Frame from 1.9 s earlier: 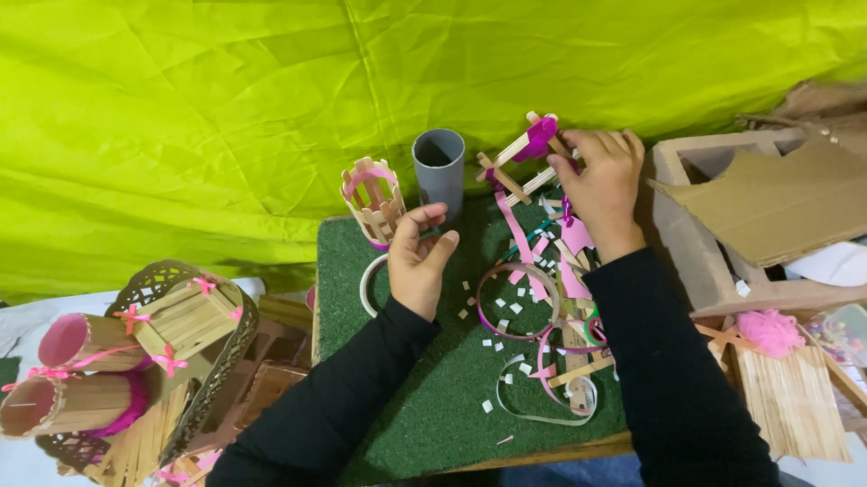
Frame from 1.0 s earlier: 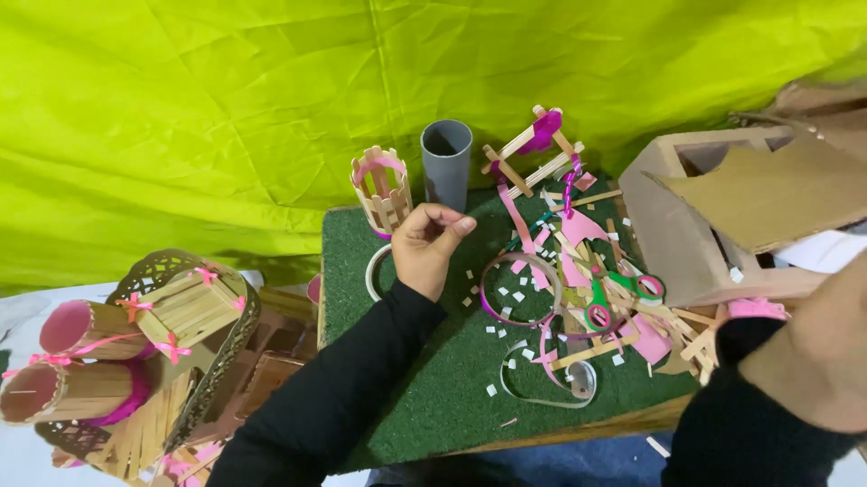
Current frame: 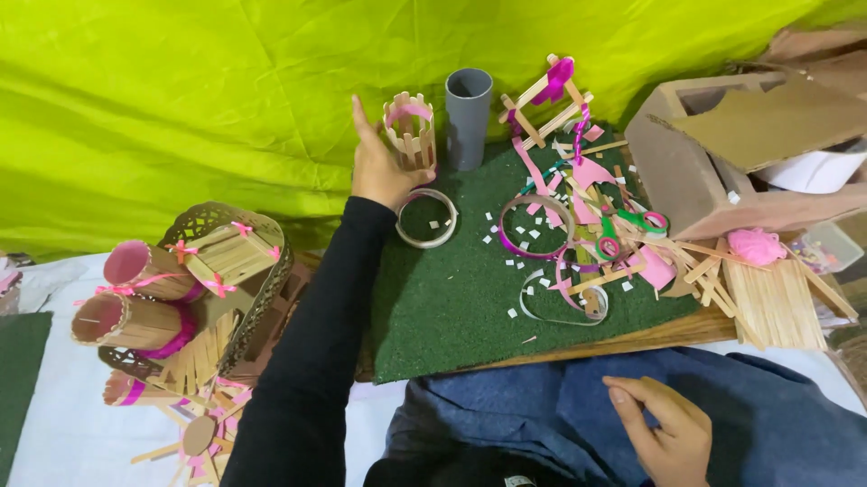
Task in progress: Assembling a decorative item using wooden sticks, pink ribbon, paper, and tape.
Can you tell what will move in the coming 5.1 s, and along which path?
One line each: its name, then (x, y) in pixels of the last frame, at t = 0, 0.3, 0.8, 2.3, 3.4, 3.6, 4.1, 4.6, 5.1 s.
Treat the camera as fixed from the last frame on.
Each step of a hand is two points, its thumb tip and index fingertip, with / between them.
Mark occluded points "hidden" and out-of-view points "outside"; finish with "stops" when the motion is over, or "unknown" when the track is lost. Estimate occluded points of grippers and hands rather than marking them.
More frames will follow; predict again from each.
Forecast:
thin white tape roll: (425, 218) (425, 218) (425, 218) (425, 218) (450, 211) (559, 186) (620, 184) (610, 189) (610, 189)
magenta ribbon roll: (536, 227) (536, 227) (536, 227) (536, 226) (614, 203) stops
left hand: (427, 177)/(352, 101) (429, 170)/(362, 102) (433, 169)/(361, 102) (394, 306)/(397, 301) (456, 236)/(456, 224) (554, 214)/(560, 202) (618, 210)/(635, 176) (608, 310)/(604, 307) (587, 286)/(606, 274)
right hand: (615, 399)/(614, 385) (615, 419)/(617, 405) (622, 439)/(622, 425) (532, 254)/(527, 245) (717, 310)/(729, 303) (728, 322)/(742, 317) (751, 335)/(764, 327) outside outside

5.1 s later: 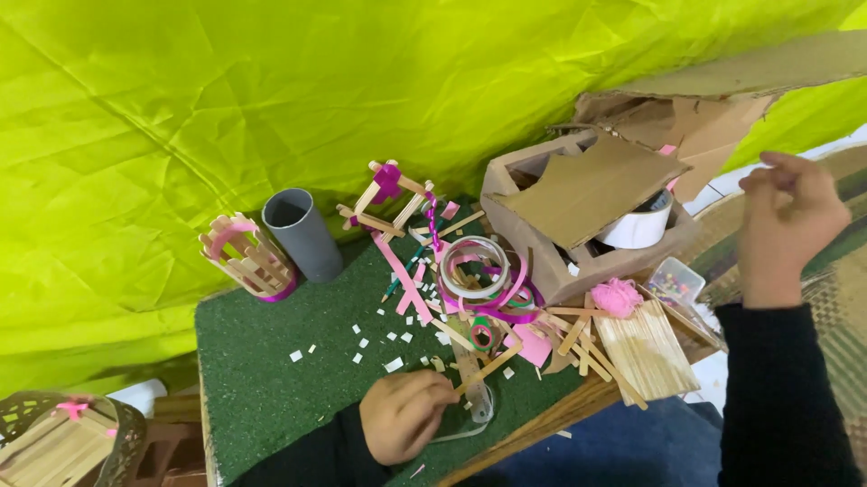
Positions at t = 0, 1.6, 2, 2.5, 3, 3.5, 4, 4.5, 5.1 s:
pink paper sheet: hidden (665, 444) (408, 398) (339, 383) (339, 395) (377, 398) (398, 406) (403, 391) (399, 388)
left hand: (442, 411)/(454, 396) (427, 406)/(442, 380) (393, 455)/(405, 362) (337, 408)/(335, 336) (333, 448)/(328, 419) (331, 428)/(318, 408) (288, 416)/(296, 375) (248, 395)/(272, 373) (261, 388)/(279, 367)
right hand: (767, 183)/(767, 163) (782, 412)/(775, 373) (478, 293)/(487, 268) (373, 423)/(396, 322) (426, 408)/(391, 353) (487, 424)/(457, 362) (527, 423)/(529, 372) (541, 419)/(554, 379) (525, 417)/(536, 382)

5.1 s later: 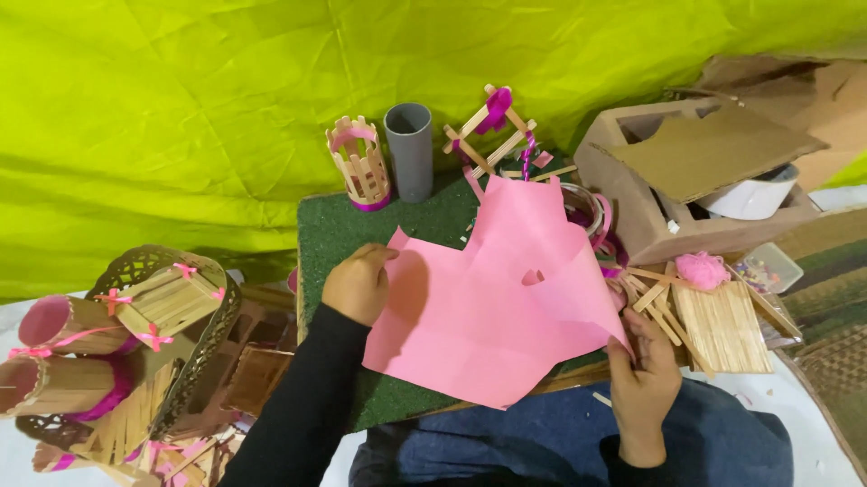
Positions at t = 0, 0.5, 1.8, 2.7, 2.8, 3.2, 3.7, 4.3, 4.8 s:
left hand: (377, 270)/(392, 256) (389, 270)/(391, 258) stops

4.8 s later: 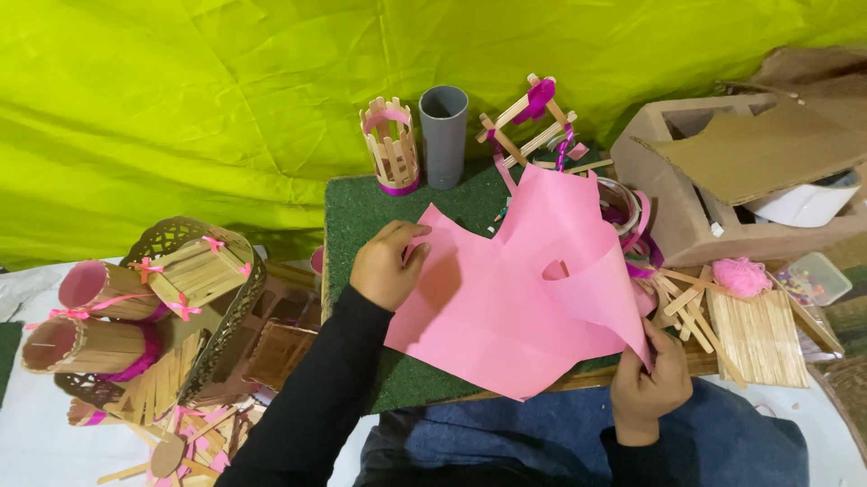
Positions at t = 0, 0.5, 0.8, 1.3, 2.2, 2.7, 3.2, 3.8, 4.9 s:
pink paper sheet: (522, 285) (520, 286) (521, 284) (488, 278) (481, 280) (487, 259) (493, 273) (489, 287) (486, 289)
gray plastic tube: (444, 137) (444, 137) (444, 137) (444, 137) (441, 130) (596, 82) (503, 96) (438, 126) (437, 128)
left hand: (420, 252)/(425, 234) (424, 250)/(431, 233) (426, 251)/(431, 232) (434, 260)/(431, 234) (452, 290)/(454, 237) (439, 280)/(448, 233) (451, 289)/(461, 245) (457, 294)/(463, 250) (458, 293)/(462, 243)
right hand: (635, 338)/(649, 322) (631, 346)/(665, 328) (633, 344)/(665, 329) (684, 367)/(673, 318) (463, 131)/(463, 120) (643, 99)/(648, 73) (532, 108)/(529, 81) (446, 128)/(446, 118) (469, 259)/(474, 251)

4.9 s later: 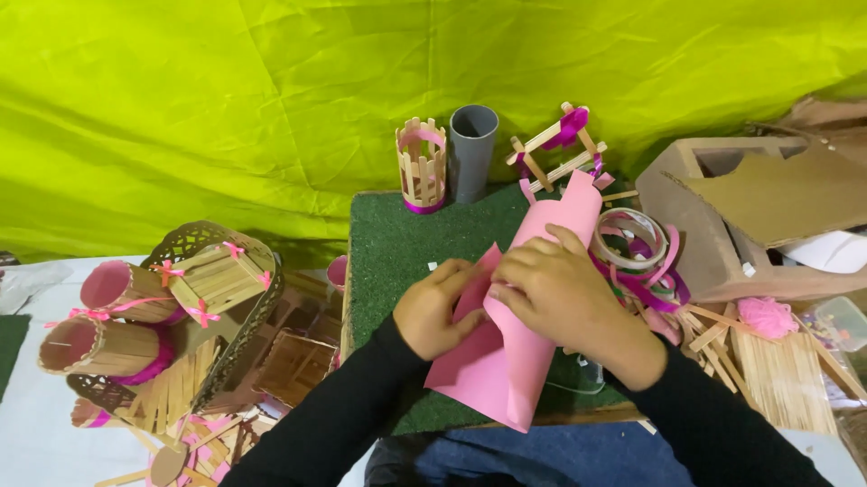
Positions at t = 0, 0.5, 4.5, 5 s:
left hand: (482, 321)/(488, 270) (449, 305)/(467, 261) (477, 293)/(483, 262) (479, 293)/(469, 300)
right hand: (497, 287)/(502, 279) (567, 359)/(588, 335) unknown

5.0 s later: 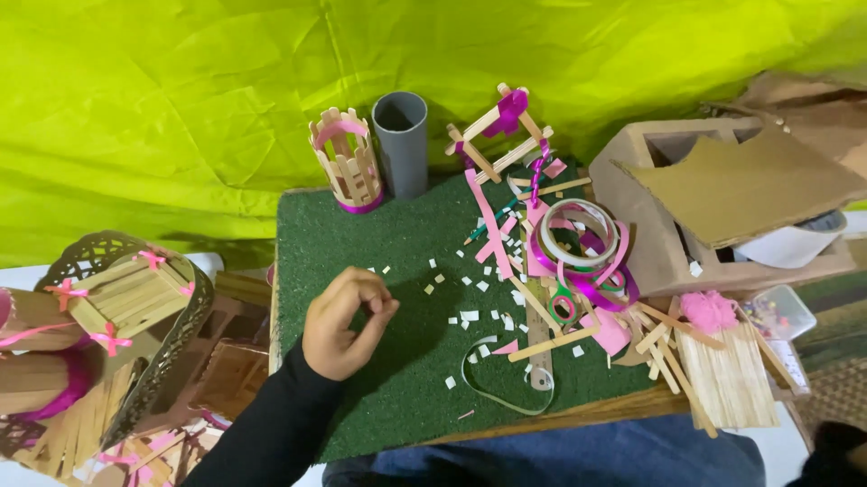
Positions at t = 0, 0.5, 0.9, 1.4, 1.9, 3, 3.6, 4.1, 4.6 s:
wide white tape roll: (794, 241) (794, 241) (794, 241) (794, 241) (794, 241) (496, 334) (433, 319) (437, 316) (432, 278)
curled whitish strip: (507, 376) (507, 376) (512, 365) (521, 349) (497, 326) (497, 326) (497, 326) (497, 326) hidden
left hand: (395, 300)/(382, 310) (391, 307)/(366, 326) (388, 316)/(372, 322) (387, 318)/(370, 326) (390, 320)/(374, 326) (393, 327)/(403, 283) (403, 317)/(406, 286) (439, 367)/(415, 251) (441, 321)/(391, 214)

